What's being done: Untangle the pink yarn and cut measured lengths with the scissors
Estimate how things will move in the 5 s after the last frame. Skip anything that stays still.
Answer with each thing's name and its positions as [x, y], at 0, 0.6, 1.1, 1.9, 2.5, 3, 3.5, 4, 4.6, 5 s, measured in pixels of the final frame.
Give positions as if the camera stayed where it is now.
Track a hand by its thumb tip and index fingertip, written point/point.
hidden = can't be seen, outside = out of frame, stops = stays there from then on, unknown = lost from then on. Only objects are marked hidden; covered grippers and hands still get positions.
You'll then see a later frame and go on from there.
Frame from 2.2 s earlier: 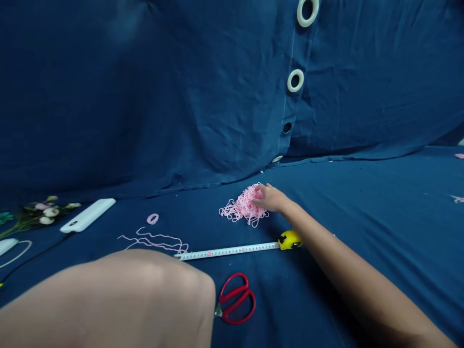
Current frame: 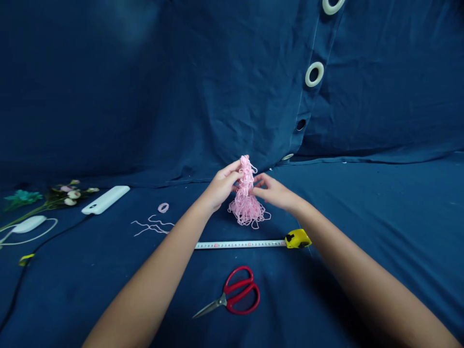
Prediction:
tangled pink yarn bundle: [246, 198] [248, 213] [251, 194] [252, 189] [259, 204] [256, 210] [259, 207] [255, 203] [257, 212] [255, 206]
left hand: [245, 174]/[249, 158] [247, 217]/[250, 204] [242, 187]/[241, 178] [241, 180]/[236, 183] [251, 205]/[257, 195] [257, 213]/[253, 209] unknown
right hand: [250, 191]/[252, 184] [255, 208]/[252, 199] [262, 184]/[260, 186] [263, 178]/[266, 179] [269, 201]/[265, 199] [258, 216]/[255, 206] [273, 199]/[268, 194] [274, 197]/[267, 190] [261, 217]/[256, 204] [274, 198]/[274, 200]

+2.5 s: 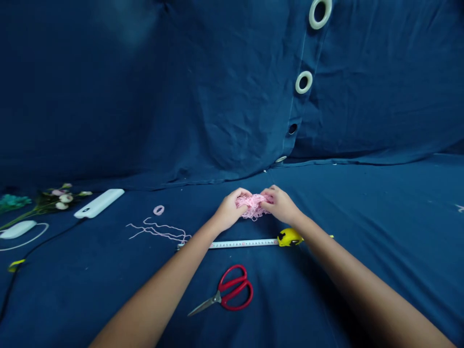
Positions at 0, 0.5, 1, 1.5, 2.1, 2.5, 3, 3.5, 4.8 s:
tangled pink yarn bundle: [253, 205] [250, 211] [253, 209] [250, 205] [251, 213] [249, 208] [251, 216] [253, 207] [252, 215]
left hand: [246, 206]/[251, 196] [251, 214]/[247, 211] unknown
right hand: [263, 202]/[259, 201] [252, 217]/[249, 207] [267, 200]/[262, 195] [267, 198]/[261, 192] [255, 218]/[251, 206] [268, 199]/[267, 201] [258, 222]/[254, 215] [267, 200]/[261, 191] [262, 212]/[253, 210]

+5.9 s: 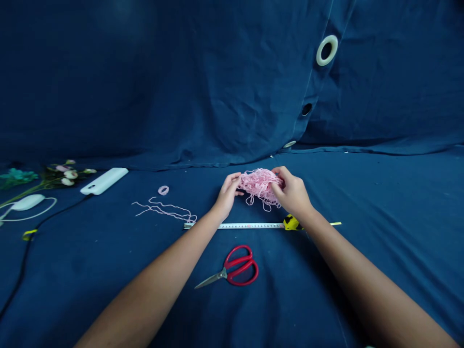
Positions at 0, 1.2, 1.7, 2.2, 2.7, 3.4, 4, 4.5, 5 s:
tangled pink yarn bundle: [260, 186] [256, 195] [259, 199] [249, 186] [239, 189] [235, 189] [247, 195] [235, 189] [232, 184]
left hand: [243, 181]/[244, 176] [250, 185]/[243, 190] [254, 202]/[258, 192] [230, 185]/[231, 182] [212, 179]/[223, 175] [206, 177]/[218, 175] [241, 193]/[239, 182] [230, 181]/[226, 183] [224, 176]/[221, 163]
right hand: [273, 185]/[270, 177] [272, 191]/[265, 187] [264, 202]/[261, 188] [279, 182]/[274, 177] [284, 178]/[281, 174] [293, 174]/[297, 183] [288, 176]/[293, 187] stops

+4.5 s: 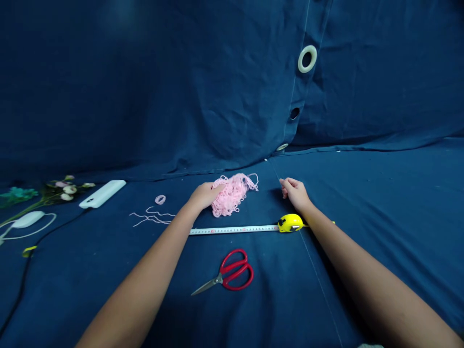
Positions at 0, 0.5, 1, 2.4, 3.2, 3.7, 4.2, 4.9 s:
tangled pink yarn bundle: [230, 194] [226, 190] [226, 189] [227, 191] [227, 194] [230, 194] [223, 194] [219, 196]
left hand: [225, 187]/[221, 189] [218, 182]/[215, 170] [217, 190]/[212, 187] [208, 164]/[201, 171] [221, 183]/[218, 181] [231, 184]/[227, 188] [219, 164]/[220, 175] [209, 158]/[214, 159]
right hand: [279, 179]/[284, 189] [279, 179]/[284, 190] [279, 180]/[284, 190] [279, 179]/[284, 190] [278, 180]/[284, 190] [279, 180]/[284, 190] [276, 179]/[280, 188] [247, 138]/[246, 143]

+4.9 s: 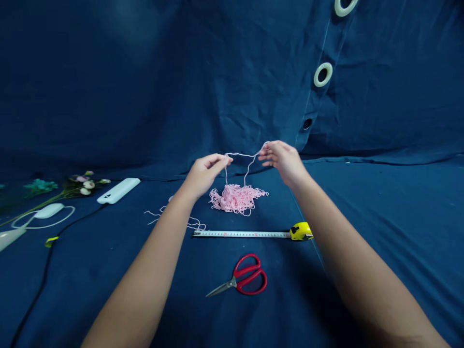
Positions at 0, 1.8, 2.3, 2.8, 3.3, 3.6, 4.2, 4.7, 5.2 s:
tangled pink yarn bundle: [236, 198] [247, 188] [281, 166] [275, 171] [273, 174] [272, 172] [266, 185] [259, 192] [254, 193]
right hand: [266, 145]/[264, 149] [261, 171]/[259, 170] [293, 139]/[275, 149] [293, 136]/[261, 156] [284, 144]/[270, 157] [288, 139]/[266, 153] [271, 151]/[258, 162] [271, 174]/[270, 164] [253, 169]/[261, 176]

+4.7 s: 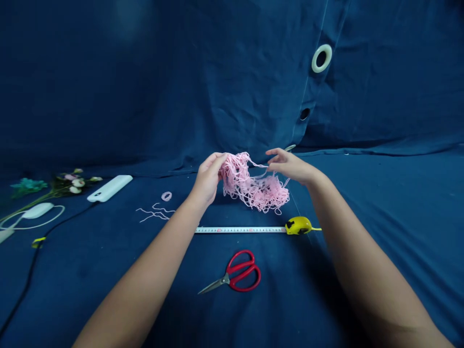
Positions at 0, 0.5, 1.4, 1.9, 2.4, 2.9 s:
tangled pink yarn bundle: [253, 187] [247, 188] [252, 176] [254, 180] [249, 186] [261, 195]
left hand: [229, 155]/[228, 164] [240, 167]/[230, 141] [200, 148]/[219, 155] [205, 148]/[212, 157] [203, 142]/[207, 158] [250, 184]/[250, 170]
right hand: [266, 168]/[265, 158] [245, 163]/[254, 170] [284, 131]/[295, 135] [293, 126]/[297, 117] [278, 143]/[279, 139] [268, 134]/[266, 129]

